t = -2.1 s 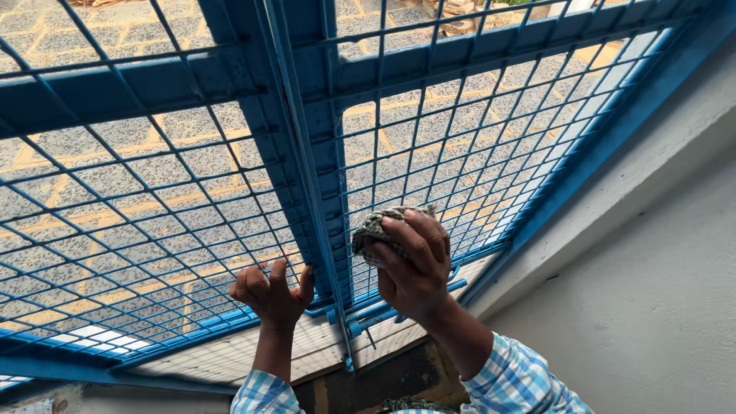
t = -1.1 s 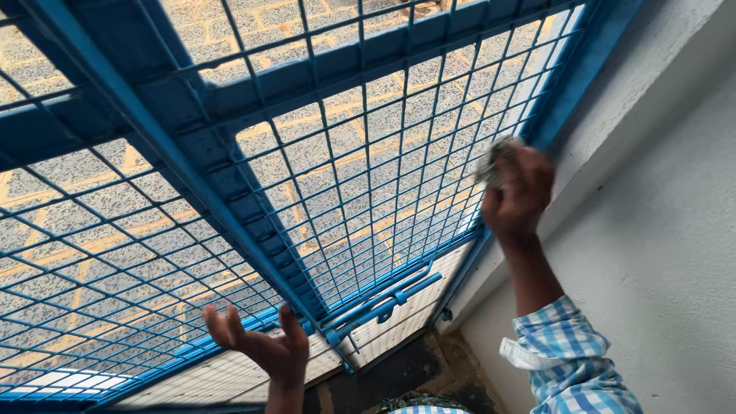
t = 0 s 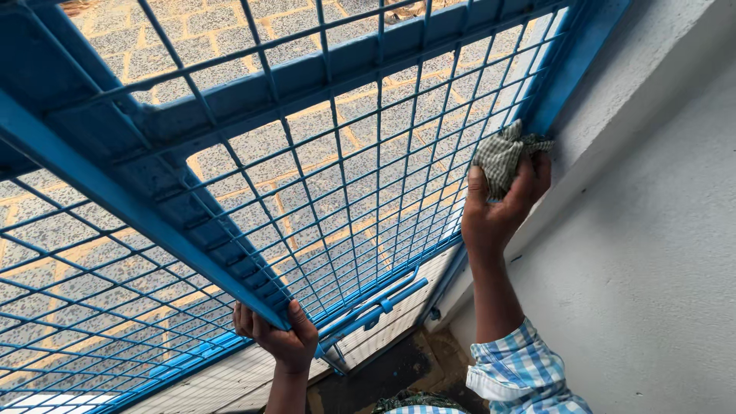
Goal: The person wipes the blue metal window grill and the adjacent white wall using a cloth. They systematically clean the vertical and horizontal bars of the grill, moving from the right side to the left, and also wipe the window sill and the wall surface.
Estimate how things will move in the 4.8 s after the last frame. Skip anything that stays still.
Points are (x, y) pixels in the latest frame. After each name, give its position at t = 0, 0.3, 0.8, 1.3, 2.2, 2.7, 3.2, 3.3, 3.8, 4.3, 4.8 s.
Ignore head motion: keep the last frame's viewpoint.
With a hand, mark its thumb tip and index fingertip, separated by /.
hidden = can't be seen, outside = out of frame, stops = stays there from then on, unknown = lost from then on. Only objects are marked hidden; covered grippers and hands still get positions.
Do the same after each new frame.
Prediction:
green-and-white checked cloth: (506, 156) (495, 163) (529, 160) (493, 153) (461, 184) (495, 165) (412, 215) (393, 227) (280, 297) (309, 233) (486, 158)
right hand: (477, 169)/(523, 149) (471, 174)/(508, 154) (519, 161)/(547, 150) (490, 169)/(510, 144) (451, 197)/(478, 167) (472, 177)/(508, 156) (393, 229)/(426, 204) (373, 241)/(405, 216) (286, 321)/(281, 289) (302, 266)/(288, 261) (490, 166)/(479, 154)

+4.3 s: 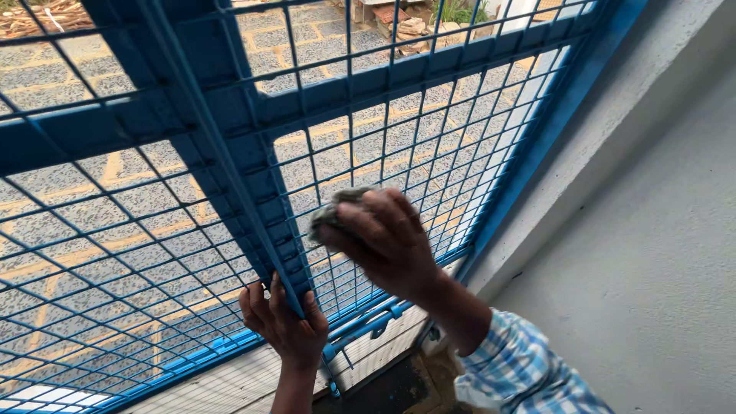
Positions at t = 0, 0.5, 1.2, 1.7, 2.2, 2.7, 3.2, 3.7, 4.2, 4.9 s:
green-and-white checked cloth: (337, 215) (496, 156) (523, 137) (548, 111) (462, 156) (367, 199) (290, 234) (334, 184) (497, 121) (548, 96)
left hand: (309, 291)/(277, 275) (309, 289)/(278, 278) (372, 284)/(348, 268) (399, 269)/(382, 245) (400, 266)/(386, 240) (395, 274)/(386, 249) (348, 238)/(340, 229) (377, 267)/(366, 255) (376, 260)/(376, 240) (373, 262)/(372, 242)
right hand: (328, 246)/(318, 237) (500, 165)/(490, 151) (513, 151)/(540, 128) (530, 122)/(567, 100) (448, 173)/(475, 146) (358, 217)/(378, 185) (295, 264)/(289, 249) (334, 222)/(320, 204) (505, 141)/(496, 113) (533, 114)/(569, 84)

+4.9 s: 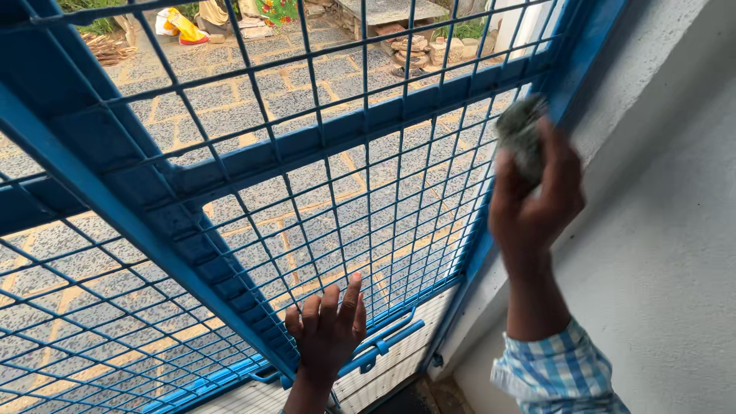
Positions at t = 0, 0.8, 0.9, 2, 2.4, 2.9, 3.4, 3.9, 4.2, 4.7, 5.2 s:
green-and-white checked cloth: (521, 133) (288, 209) (239, 232) (517, 154) (482, 223) (467, 261) (467, 279) (445, 293) (424, 300) (437, 290) (371, 323)
left hand: (358, 296)/(354, 276) (365, 305)/(346, 286) (365, 306)/(333, 282) (353, 290)/(348, 271) (356, 287)/(349, 269) (358, 286)/(350, 267) (366, 322)/(355, 298) (369, 391)/(359, 358) stops
right hand: (507, 151)/(541, 122) (309, 242)/(296, 205) (276, 261)/(232, 234) (499, 168)/(523, 147) (472, 234)/(487, 218) (458, 269)/(471, 253) (470, 281)/(479, 272) (441, 290)/(451, 281) (432, 311)/(432, 289) (434, 303)/(435, 287) (377, 336)/(372, 321)

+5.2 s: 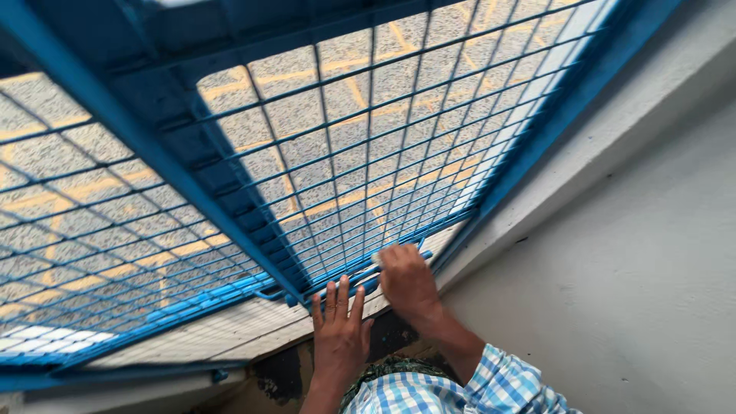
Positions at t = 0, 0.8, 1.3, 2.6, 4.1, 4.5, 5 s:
green-and-white checked cloth: (381, 258) (319, 301) (336, 319) (295, 290) (215, 320) (226, 329) (63, 409)
left hand: (369, 322)/(360, 290) (337, 334)/(327, 326) (339, 327)/(322, 287) (305, 310)/(290, 307) (225, 342)/(211, 325) (225, 356)/(225, 341) outside/(54, 412)
right hand: (385, 271)/(382, 256) (334, 309)/(316, 289) (340, 324)/(326, 314) (385, 236)/(388, 211) (320, 258)/(333, 233) (324, 257)/(338, 232) (329, 252)/(344, 224)

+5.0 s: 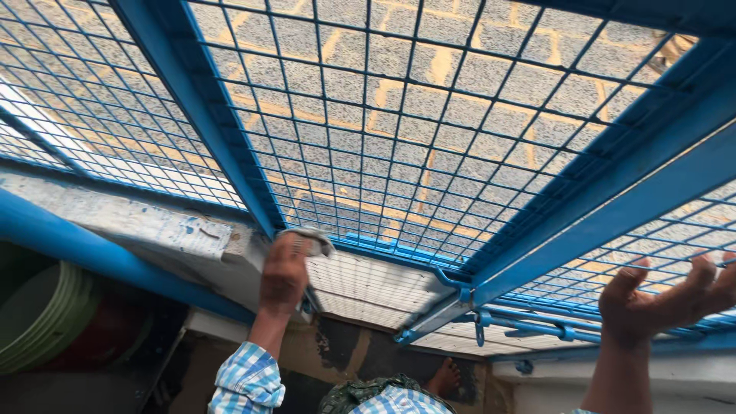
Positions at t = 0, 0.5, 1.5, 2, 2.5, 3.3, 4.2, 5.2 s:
green-and-white checked cloth: (308, 241) (304, 232) (442, 246) (460, 269) (396, 233) (360, 226) (460, 264) (269, 220)
left hand: (300, 255)/(304, 240) (321, 236)/(305, 237) (437, 261)/(440, 247) (466, 285)/(472, 270) (391, 240)/(393, 237) (372, 242)/(354, 230) (457, 290)/(466, 284) (285, 224)/(269, 221)
right hand: (640, 268)/(699, 256) (641, 268)/(696, 256) (544, 246)/(606, 232) (542, 240)/(597, 225) (540, 243)/(599, 226) (550, 247)/(597, 229) (543, 251)/(591, 235) (544, 253)/(594, 233)

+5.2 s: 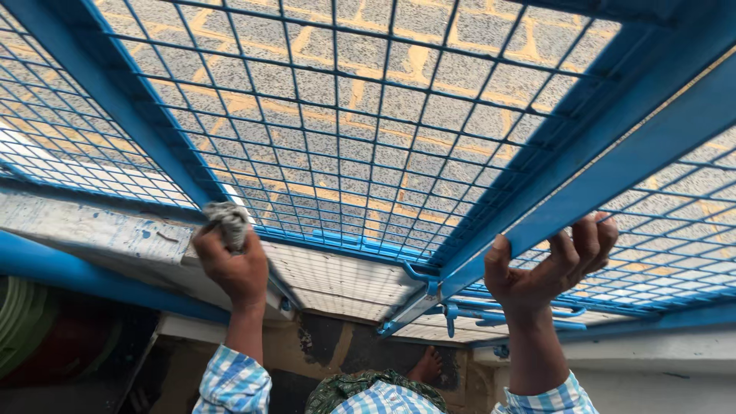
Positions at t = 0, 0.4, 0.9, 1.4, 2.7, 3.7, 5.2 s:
green-and-white checked cloth: (228, 223) (275, 217) (203, 193) (227, 213) (243, 216) (245, 216) (275, 218)
left hand: (246, 226)/(227, 224) (288, 223)/(272, 215) (225, 211)/(197, 200) (243, 235)/(217, 219) (242, 240)/(234, 202) (247, 241)/(239, 204) (286, 228)/(264, 216)

